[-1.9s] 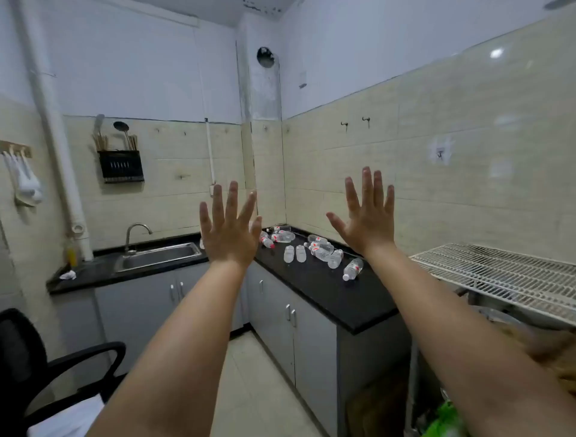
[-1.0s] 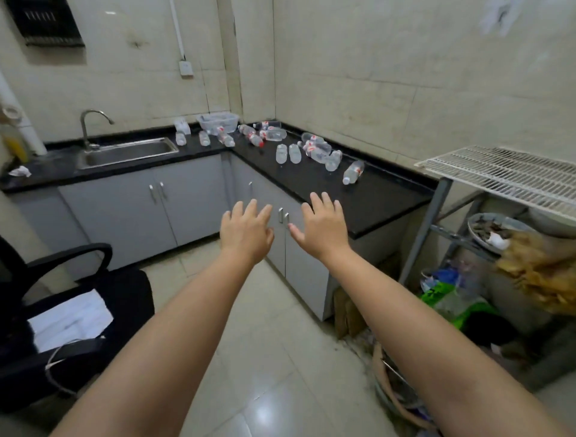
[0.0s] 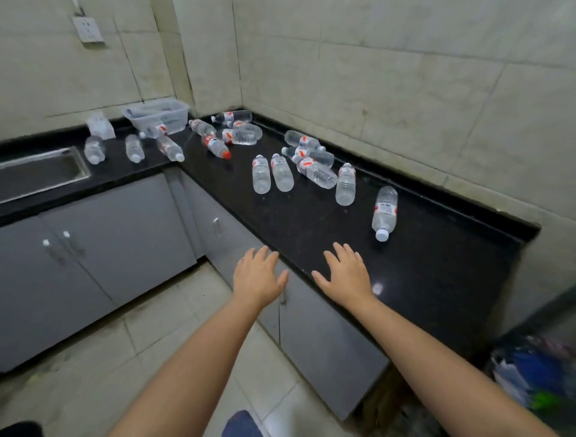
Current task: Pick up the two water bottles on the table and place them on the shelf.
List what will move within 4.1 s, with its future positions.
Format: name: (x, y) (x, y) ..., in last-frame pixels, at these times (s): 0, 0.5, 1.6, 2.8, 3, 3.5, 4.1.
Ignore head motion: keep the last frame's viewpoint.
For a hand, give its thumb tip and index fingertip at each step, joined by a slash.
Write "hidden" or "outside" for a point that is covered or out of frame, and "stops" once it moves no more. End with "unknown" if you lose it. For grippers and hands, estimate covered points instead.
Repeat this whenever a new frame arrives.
clear water bottle with white cap: (384, 213) (384, 213) (373, 229) (358, 252) (397, 246) outside outside
clear water bottle with white cap: (346, 184) (346, 184) (348, 187) (334, 209) (371, 202) outside outside
left hand: (287, 267)/(275, 249) (304, 212)/(305, 203) (337, 201)/(351, 190) (333, 218)/(346, 204) (390, 202)/(403, 185) outside outside
right hand: (315, 269)/(325, 247) (355, 238)/(373, 233) (366, 228)/(373, 210) (369, 230)/(397, 232) (407, 222)/(444, 221) outside outside

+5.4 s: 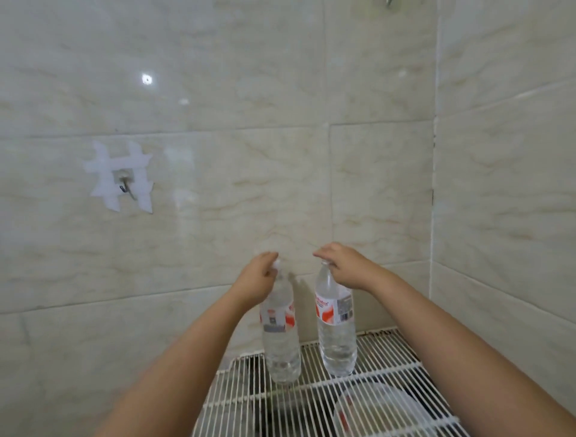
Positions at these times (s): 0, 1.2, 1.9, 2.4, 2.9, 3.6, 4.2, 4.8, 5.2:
clear water bottle with white cap: (336, 318) (314, 317) (313, 316) (314, 303) stops
clear water bottle with white cap: (280, 324) (283, 323) (281, 323) (276, 302) stops
left hand: (275, 263)/(276, 246) (288, 264)/(272, 259) (280, 269)/(268, 247) (165, 365)/(165, 329) unknown
right hand: (330, 262)/(312, 247) (296, 268)/(299, 247) (307, 274)/(305, 248) (227, 358)/(232, 320) unknown

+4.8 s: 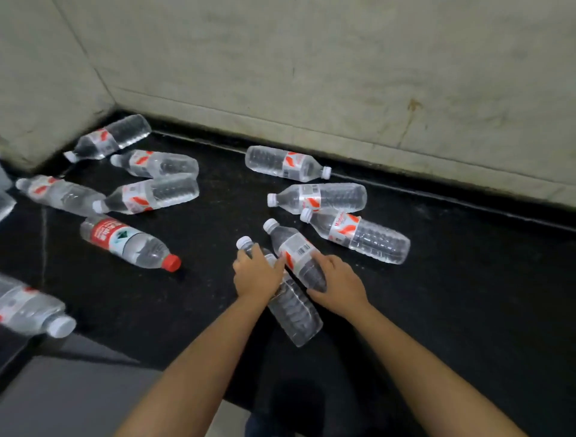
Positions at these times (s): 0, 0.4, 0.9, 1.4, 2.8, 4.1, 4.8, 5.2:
clear water bottle with white cap: (282, 294) (269, 309) (255, 335) (252, 333) hidden hidden outside hidden
clear water bottle with white cap: (300, 257) (312, 276) (334, 324) (332, 323) hidden hidden hidden hidden
left hand: (281, 256)/(256, 244) (276, 274)/(264, 248) (285, 314)/(278, 273) (282, 310)/(270, 272) unknown
right hand: (306, 289)/(312, 250) (308, 310)/(323, 268) (311, 309)/(335, 285) (309, 300)/(340, 271) unknown

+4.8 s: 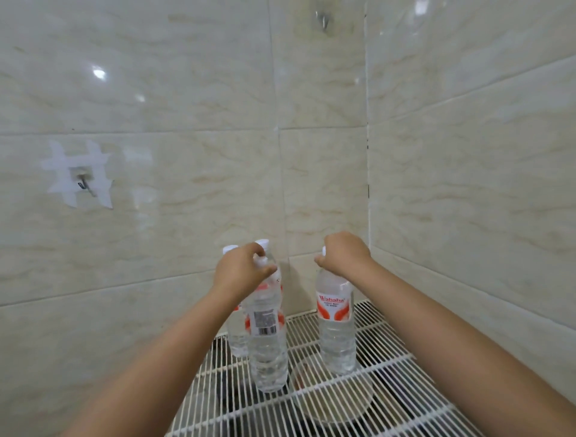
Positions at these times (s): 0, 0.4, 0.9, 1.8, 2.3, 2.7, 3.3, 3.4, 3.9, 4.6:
clear water bottle with white cap: (265, 324) (279, 327) (280, 327) (303, 286) (298, 286) (297, 285) (304, 280) (304, 280) hidden hidden
clear water bottle with white cap: (335, 312) (326, 320) (338, 327) (337, 287) (325, 281) (323, 278) (334, 273) (334, 273) hidden hidden
left hand: (274, 261)/(261, 248) (278, 268)/(272, 249) (279, 273)/(271, 250) (305, 245)/(296, 230) (299, 244)/(289, 231) (297, 244)/(288, 231) (252, 245)/(245, 231) (212, 269)/(198, 256) outside unknown
right hand: (318, 253)/(330, 253) (314, 268)/(303, 255) (330, 272)/(317, 254) (329, 249)/(324, 231) (317, 246)/(310, 231) (313, 243)/(306, 230) (276, 241)/(284, 216) (234, 261)/(242, 232) outside unknown

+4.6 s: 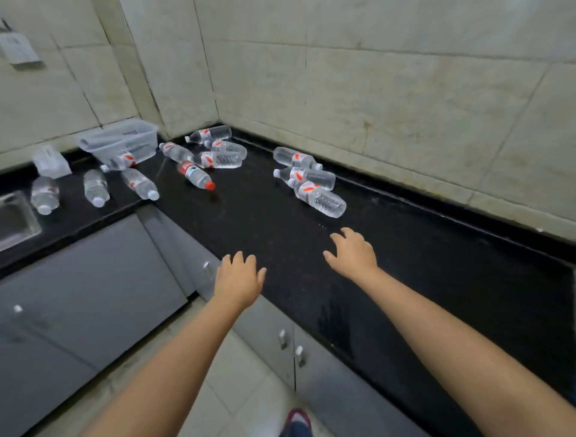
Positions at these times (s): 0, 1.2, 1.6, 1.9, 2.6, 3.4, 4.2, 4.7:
clear water bottle with white cap: (320, 198) (318, 211) (322, 229) (323, 229) (299, 234) (289, 237) (272, 247) (335, 238)
clear water bottle with white cap: (307, 178) (296, 165) (301, 173) (299, 170) (241, 196) (231, 199) (220, 209) (293, 186)
left hand: (263, 265)/(250, 257) (292, 173)/(292, 172) (309, 184)/(308, 175) (312, 169)/(309, 170) (255, 191)/(249, 201) (243, 194)/(236, 184) (241, 210)/(254, 196) (297, 190)/(317, 166)
right hand: (325, 252)/(334, 238) (300, 200)/(320, 195) (304, 220)/(325, 217) (301, 221)/(324, 217) (276, 228)/(300, 222) (273, 214)/(295, 203) (262, 225)/(282, 217) (323, 188)/(358, 186)

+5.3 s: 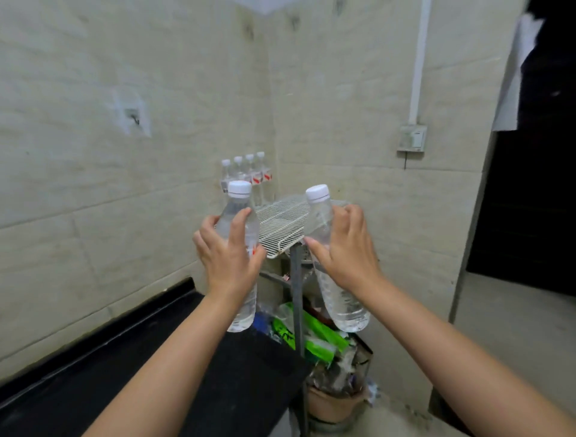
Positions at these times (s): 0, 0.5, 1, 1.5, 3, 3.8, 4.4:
clear water bottle with white cap: (336, 259) (329, 193) (297, 180) (271, 179) (269, 183) (263, 179) (260, 182)
clear water bottle with white cap: (239, 257) (259, 196) (254, 190) (245, 189) stops
left hand: (257, 241)/(245, 211) (270, 185)/(260, 168) (262, 181)/(253, 169) (249, 188)/(242, 172) (243, 165)/(231, 157) (242, 165)/(235, 157) (244, 164)/(237, 157)
right hand: (307, 238)/(331, 215) (314, 180)/(328, 162) (287, 170)/(293, 161) (259, 170)/(263, 161) (261, 161)/(251, 158) (255, 157)/(249, 155) (250, 160)/(245, 159)

